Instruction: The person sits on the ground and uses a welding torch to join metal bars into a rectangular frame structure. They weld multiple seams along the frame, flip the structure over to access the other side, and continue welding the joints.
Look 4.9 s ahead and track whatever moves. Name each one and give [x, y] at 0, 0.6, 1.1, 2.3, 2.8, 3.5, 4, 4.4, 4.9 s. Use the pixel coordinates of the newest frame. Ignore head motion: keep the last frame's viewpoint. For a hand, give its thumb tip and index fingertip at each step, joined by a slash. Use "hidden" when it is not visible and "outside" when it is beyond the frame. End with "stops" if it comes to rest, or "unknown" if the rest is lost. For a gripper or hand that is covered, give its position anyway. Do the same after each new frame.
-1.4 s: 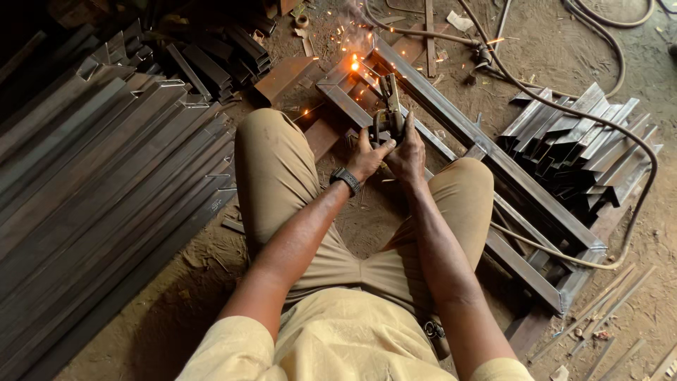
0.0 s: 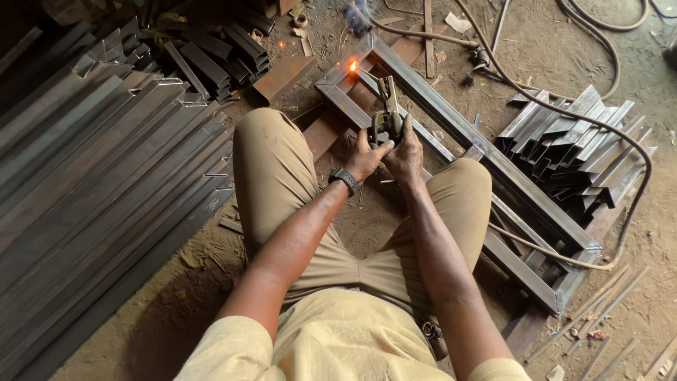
welding torch (electrode holder with rod): [391, 113] [391, 110] [371, 120] stops
left hand: [391, 143]/[378, 128] [392, 142]/[378, 129] [370, 138]/[366, 141] [367, 140]/[366, 146] [366, 139]/[355, 144] [366, 139]/[367, 145] [366, 139]/[368, 141] [368, 140]/[368, 145] [368, 140]/[372, 145]
right hand: [380, 144]/[412, 113] [377, 143]/[403, 113] [368, 157]/[393, 114] stops

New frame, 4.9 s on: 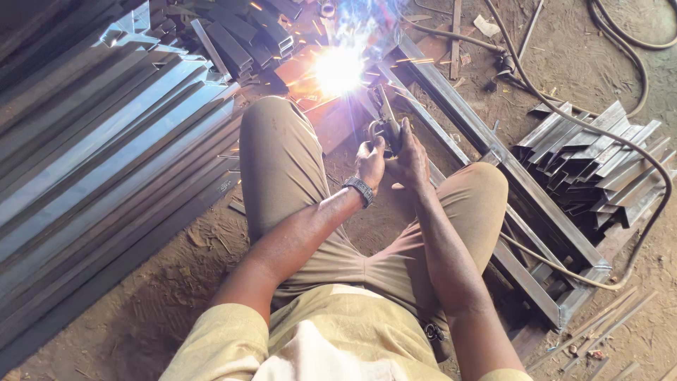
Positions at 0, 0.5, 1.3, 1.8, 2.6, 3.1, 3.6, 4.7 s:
left hand: [380, 138]/[383, 143] [381, 137]/[380, 142] [382, 135]/[376, 140] [381, 137]/[378, 143] [379, 136]/[370, 141] [380, 137]/[380, 140] stops

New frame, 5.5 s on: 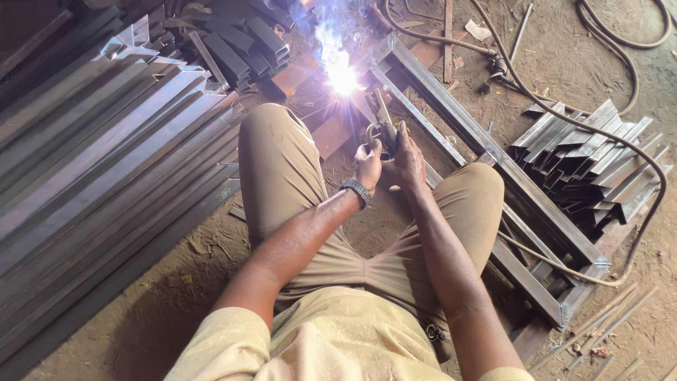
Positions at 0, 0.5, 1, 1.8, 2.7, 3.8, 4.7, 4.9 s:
left hand: [377, 139]/[377, 144] [378, 139]/[362, 145] [377, 140]/[375, 147] [378, 139]/[375, 142] [378, 138]/[374, 141] [379, 138]/[375, 141] [380, 138]/[380, 141] [380, 139]/[381, 138]

